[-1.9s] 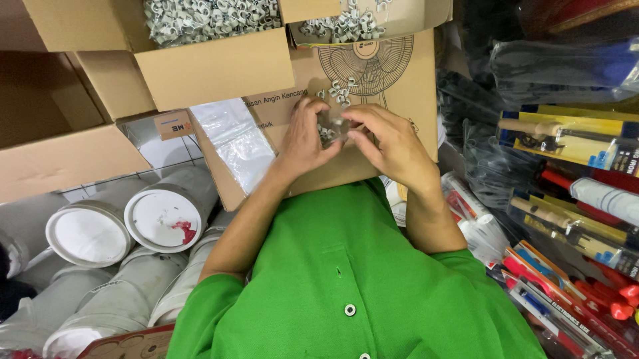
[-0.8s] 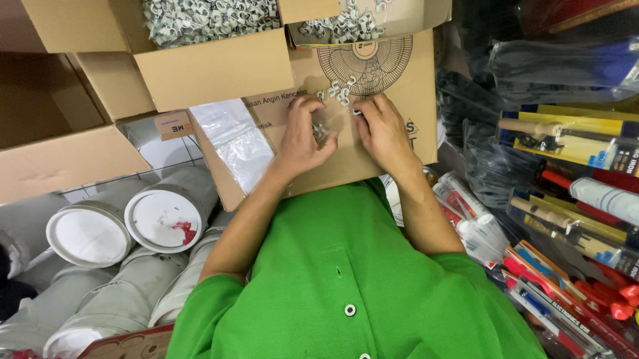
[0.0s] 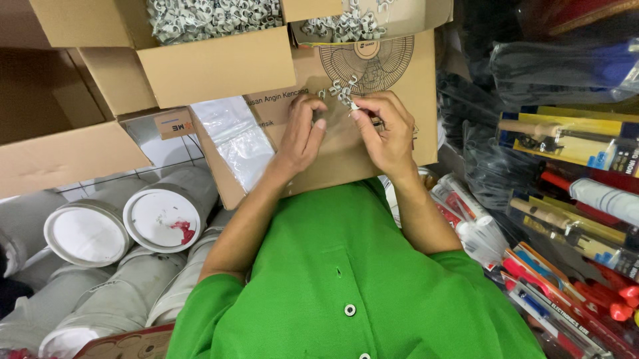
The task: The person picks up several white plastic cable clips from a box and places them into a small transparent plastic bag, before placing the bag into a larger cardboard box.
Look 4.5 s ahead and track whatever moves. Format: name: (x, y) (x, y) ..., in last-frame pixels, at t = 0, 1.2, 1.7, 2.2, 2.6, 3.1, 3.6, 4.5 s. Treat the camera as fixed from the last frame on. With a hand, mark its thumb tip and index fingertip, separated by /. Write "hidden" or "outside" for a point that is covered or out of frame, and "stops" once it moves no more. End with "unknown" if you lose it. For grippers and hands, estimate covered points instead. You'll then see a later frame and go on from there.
white plastic cable clip: (354, 107) (343, 112) (344, 122) hidden hidden hidden hidden hidden
white plastic cable clip: hidden hidden hidden (353, 80) (354, 91) (347, 94) (358, 98) (347, 123)
right hand: (355, 113)/(357, 101) (346, 116)/(344, 107) (350, 127)/(349, 118) (372, 94)/(366, 78) (357, 98)/(355, 89) (349, 103)/(349, 90) (361, 103)/(362, 93) (354, 127)/(350, 117)

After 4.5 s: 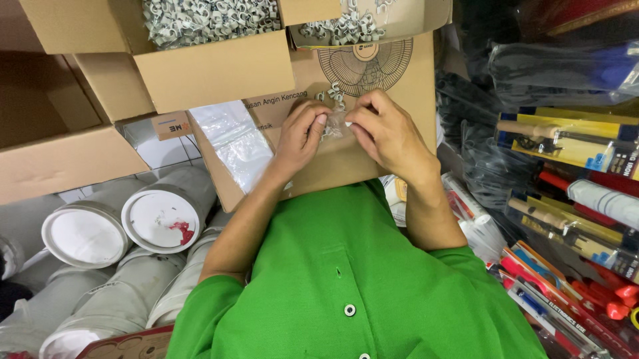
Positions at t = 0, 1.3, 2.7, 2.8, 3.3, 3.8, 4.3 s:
small bunch of white cable clips: (335, 93) (335, 97) (354, 115) (349, 116) (342, 128) (336, 125) hidden
right hand: (355, 128)/(350, 118) (345, 106)/(333, 78) (353, 121)/(355, 110) (353, 123)/(354, 114) (351, 130)/(343, 122) (349, 137)/(339, 123) (371, 117)/(367, 109)

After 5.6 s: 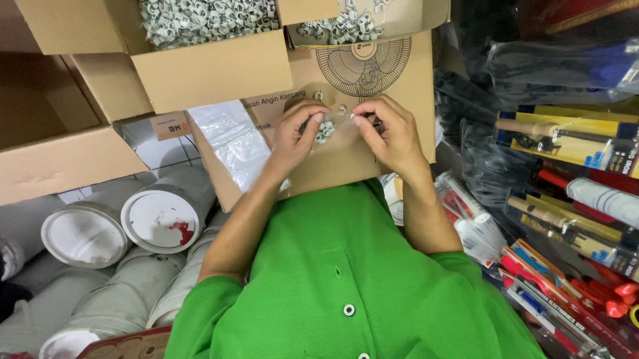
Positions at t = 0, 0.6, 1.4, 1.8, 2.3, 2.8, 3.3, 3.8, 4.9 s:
small clear plastic bag of cable clips: (329, 129) (333, 128) (328, 129) (335, 115) (342, 122) (338, 125) (339, 123) (335, 120) (341, 117)
left hand: (321, 115)/(326, 111) (325, 120)/(326, 111) (319, 113)/(320, 111) (330, 128)/(324, 97) (328, 125)/(330, 114) (313, 114)/(320, 112) (320, 118)/(321, 117) (315, 115)/(318, 113) (327, 123)/(326, 110)
right hand: (356, 119)/(358, 110) (356, 121)/(359, 115) (350, 131)/(364, 92) (355, 119)/(356, 104) (358, 116)/(364, 100) (340, 131)/(342, 116) (356, 114)/(352, 114) (355, 115)/(356, 112) (356, 117)/(352, 107)

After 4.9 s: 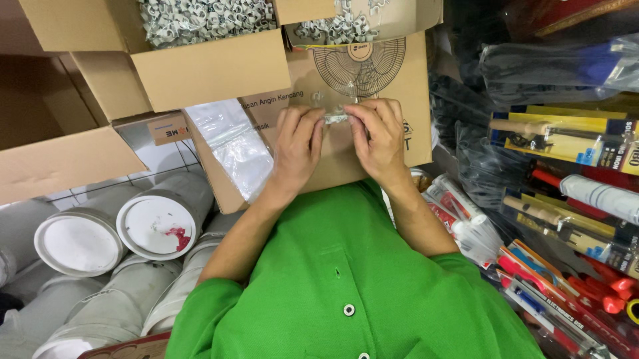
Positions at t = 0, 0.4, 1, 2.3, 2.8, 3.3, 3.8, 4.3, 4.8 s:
small clear plastic bag of cable clips: (336, 117) (337, 125) (315, 131) (181, 165) outside outside outside (25, 99) (139, 103)
left hand: (323, 123)/(322, 110) (323, 120)/(325, 116) (305, 142)/(301, 119) (207, 171)/(202, 145) (69, 144)/(59, 121) (20, 135)/(19, 118) outside (8, 153)/(7, 148) (46, 201)/(39, 192)
right hand: (352, 117)/(348, 107) (351, 120)/(352, 114) (331, 135)/(333, 114) (252, 165)/(256, 139) (137, 131)/(135, 100) (74, 126)/(63, 98) (83, 97)/(69, 93) (111, 95)/(105, 97) (182, 93)/(170, 101)

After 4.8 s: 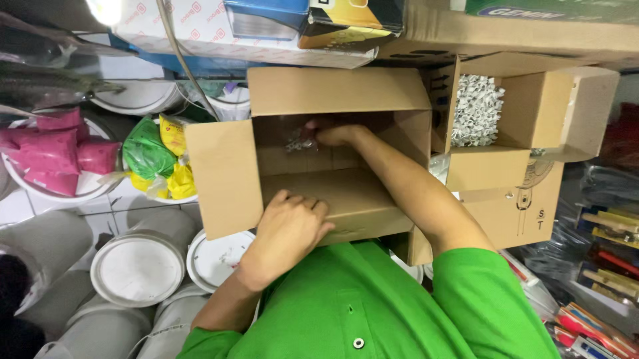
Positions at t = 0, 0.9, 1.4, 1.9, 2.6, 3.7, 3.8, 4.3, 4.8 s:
small clear plastic bag of cable clips: (302, 142) (303, 143) (304, 142) (370, 137) stops
empty small clear plastic bag: hidden hidden hidden hidden hidden (410, 210) (410, 210) (418, 206) (462, 206)
left hand: (330, 228)/(315, 219) (333, 218)/(328, 209) (338, 224)/(331, 218) (332, 222)/(325, 214) (379, 237)/(391, 208) (409, 214)/(415, 188) (412, 207)/(418, 185) (427, 198)/(436, 179) (455, 221)/(461, 203)
right hand: (319, 137)/(304, 140) (322, 150)/(309, 137) (321, 151)/(302, 134) (359, 212)/(347, 194) (404, 234)/(398, 220) (431, 211)/(440, 198) (437, 218)/(444, 210) (431, 226)/(437, 224) (485, 212)/(489, 210)

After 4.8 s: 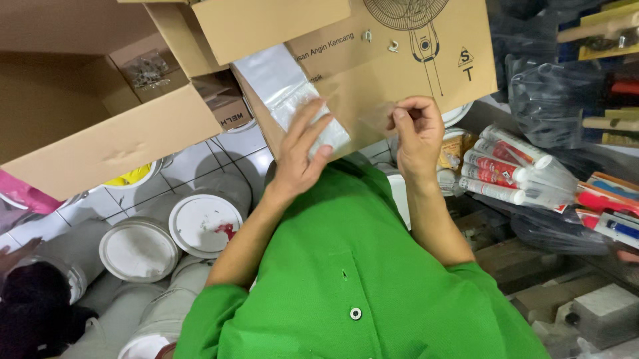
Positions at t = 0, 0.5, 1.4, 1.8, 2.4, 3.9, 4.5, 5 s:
empty small clear plastic bag: (367, 116) (362, 121) (385, 93) (377, 93) (358, 92) (361, 44) (360, 57) (358, 61)
left hand: (331, 144)/(331, 116) (343, 133)/(343, 130) (382, 93)/(365, 60) (370, 95)/(371, 76) (355, 94)/(358, 68) (364, 67)/(336, 29) (358, 75)/(325, 45) (362, 77)/(328, 48)
right hand: (399, 112)/(404, 107) (397, 98)/(402, 82) (389, 95)/(403, 77) (389, 95)/(394, 87) (384, 110)/(367, 93) outside outside outside

